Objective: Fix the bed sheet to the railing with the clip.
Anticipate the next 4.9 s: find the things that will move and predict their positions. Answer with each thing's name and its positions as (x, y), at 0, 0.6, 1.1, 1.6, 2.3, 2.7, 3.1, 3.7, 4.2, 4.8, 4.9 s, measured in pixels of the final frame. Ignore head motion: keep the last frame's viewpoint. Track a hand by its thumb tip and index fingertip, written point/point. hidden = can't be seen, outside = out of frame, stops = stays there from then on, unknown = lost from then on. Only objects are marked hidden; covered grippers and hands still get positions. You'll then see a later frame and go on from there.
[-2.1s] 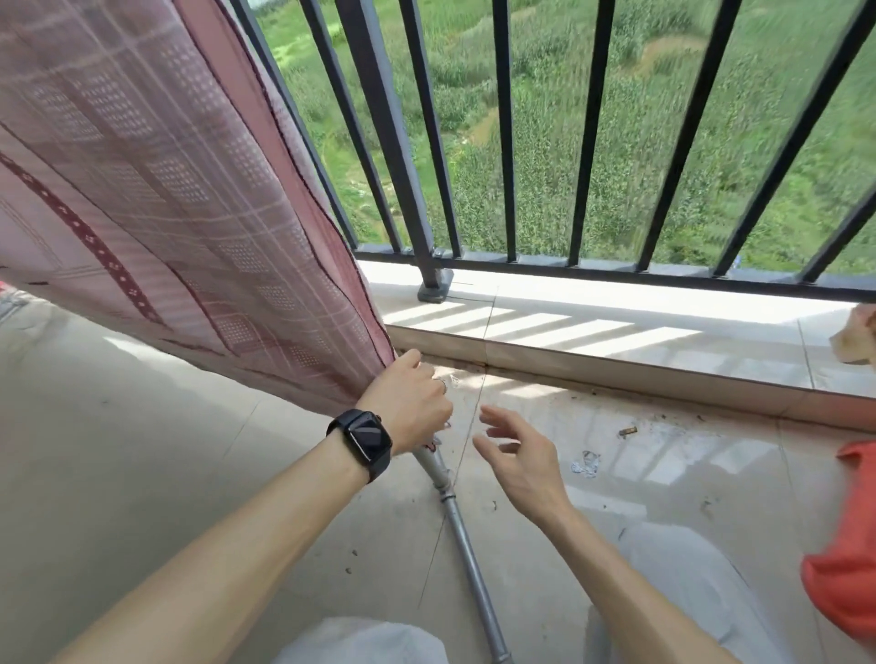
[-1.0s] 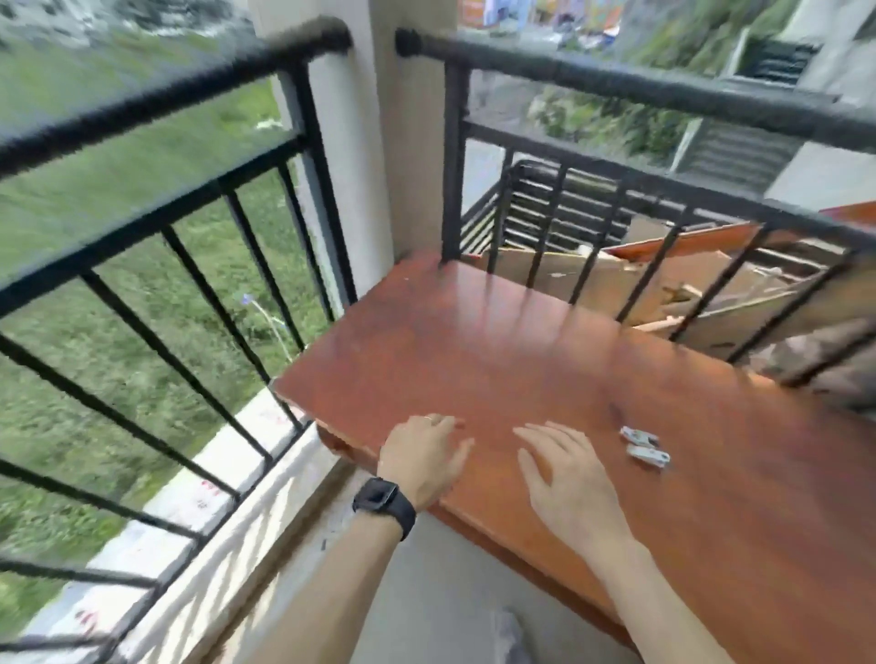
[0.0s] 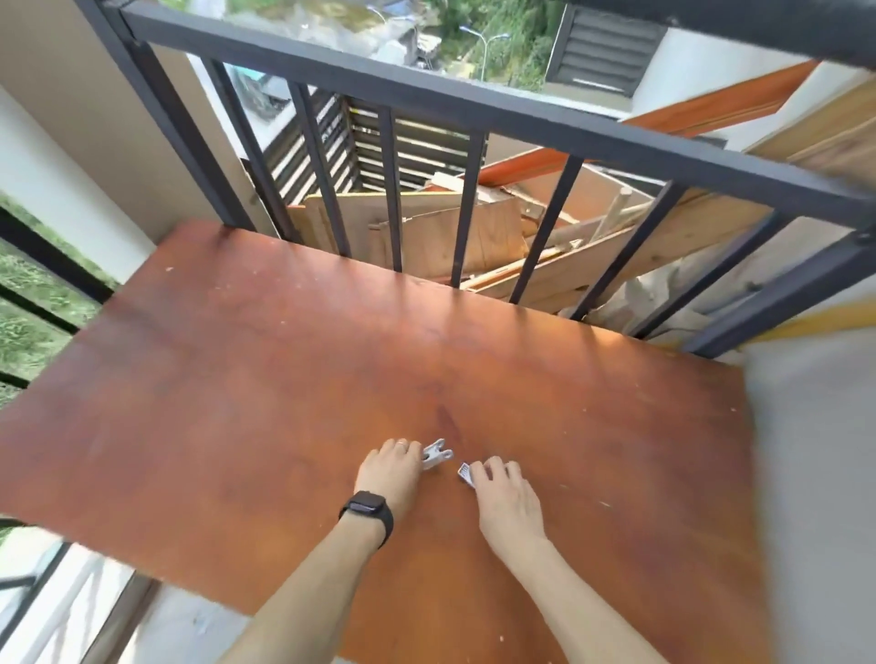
grey plastic clip: (435, 453) outside hidden hidden hidden hidden hidden hidden hidden hidden hidden
grey plastic clip: (468, 475) outside hidden hidden hidden hidden hidden hidden hidden hidden hidden
left hand: (406, 460)/(414, 454) outside unknown
right hand: (495, 505)/(479, 479) (137, 662)/(108, 644) unknown

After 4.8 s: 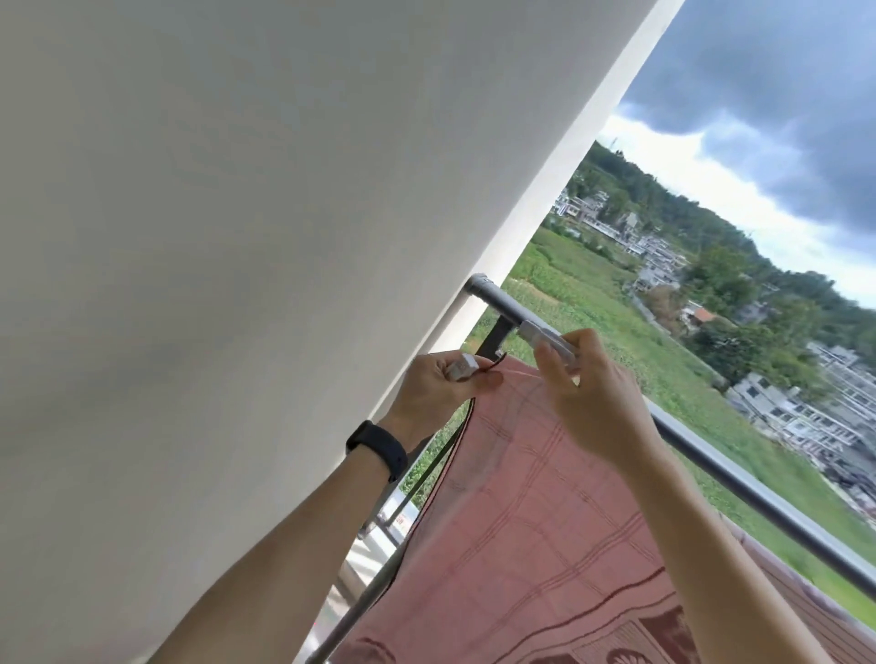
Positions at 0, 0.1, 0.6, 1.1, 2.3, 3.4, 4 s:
grey plastic clip: (461, 367) (463, 371) (450, 393) (444, 388) (324, 553) (342, 590) hidden
grey plastic clip: (546, 344) (520, 337) (501, 325) (490, 345) (483, 380) hidden hidden
pink patterned bed sheet: (561, 534) (548, 536) (531, 544) (539, 535) (579, 579) (487, 649) (495, 657)
left hand: (500, 378)/(496, 367) (500, 383)/(497, 376) (491, 402)/(486, 394) (479, 398)/(475, 392) (348, 551)/(345, 563) (334, 605)/(360, 598) (341, 603)/(358, 613)
right hand: (536, 344)/(547, 354) (508, 340)/(523, 346) (479, 331)/(489, 318) (471, 325)/(475, 306) (398, 632)/(399, 612) (346, 614)/(344, 651) (342, 617)/(351, 626)

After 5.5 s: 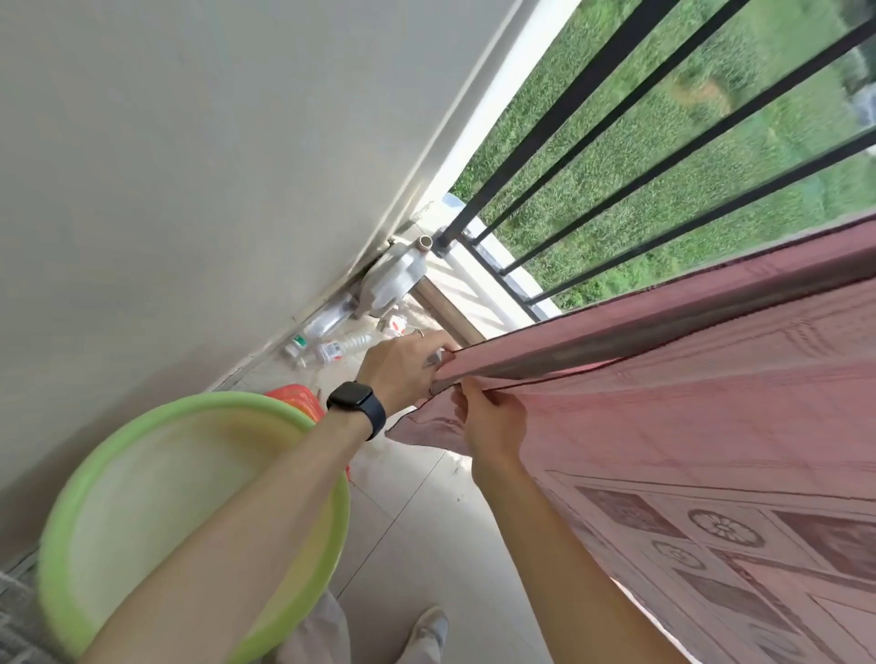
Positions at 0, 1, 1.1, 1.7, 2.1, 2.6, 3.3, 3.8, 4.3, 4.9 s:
grey plastic clip: (435, 357) hidden hidden hidden (394, 358) (399, 354) (441, 358) (442, 362) (441, 367) hidden
pink patterned bed sheet: (698, 452) (732, 409) (755, 404) (747, 394) (706, 400) (711, 404) (719, 405) (722, 405) (771, 396) outside
left hand: (460, 359)/(452, 354) (448, 367)/(458, 371) (452, 365)/(460, 368) (423, 340)/(420, 341) (393, 338)/(404, 327) (402, 363)/(404, 345) (437, 353)/(441, 331) (434, 355)/(452, 334) (401, 387)/(414, 333) (630, 625)/(634, 515)
right hand: (461, 382)/(452, 398) (501, 381)/(489, 356) (508, 378)/(488, 358) (510, 363)/(503, 368) (514, 360)/(503, 362) (512, 356)/(504, 360) (509, 353)/(501, 355) (508, 354)/(500, 357) (481, 382)/(461, 363) outside/(777, 598)

